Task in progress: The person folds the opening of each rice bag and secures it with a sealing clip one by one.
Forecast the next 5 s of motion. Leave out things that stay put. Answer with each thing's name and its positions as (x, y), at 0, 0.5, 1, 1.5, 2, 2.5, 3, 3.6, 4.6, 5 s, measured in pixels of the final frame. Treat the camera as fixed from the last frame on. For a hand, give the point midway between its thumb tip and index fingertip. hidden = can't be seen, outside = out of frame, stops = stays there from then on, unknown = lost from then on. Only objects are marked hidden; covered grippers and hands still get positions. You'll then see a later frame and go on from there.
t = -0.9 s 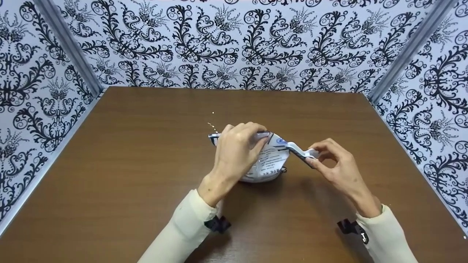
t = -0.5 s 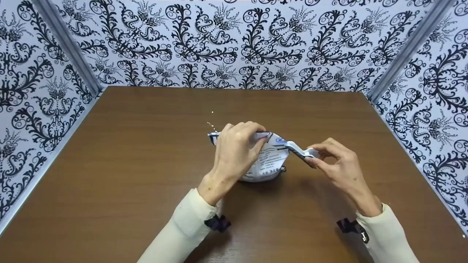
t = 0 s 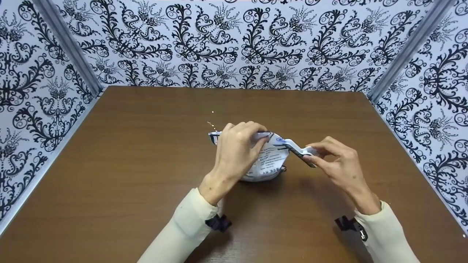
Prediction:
white and dark sealing clip: (298, 150) (297, 149) (294, 147) (292, 146) (291, 145) (291, 146) (290, 145) (287, 144) (285, 143) (283, 142)
right hand: (307, 156) (306, 155) (303, 152) (301, 151) (300, 151) (300, 151) (300, 150) (298, 149) (295, 147) (295, 147)

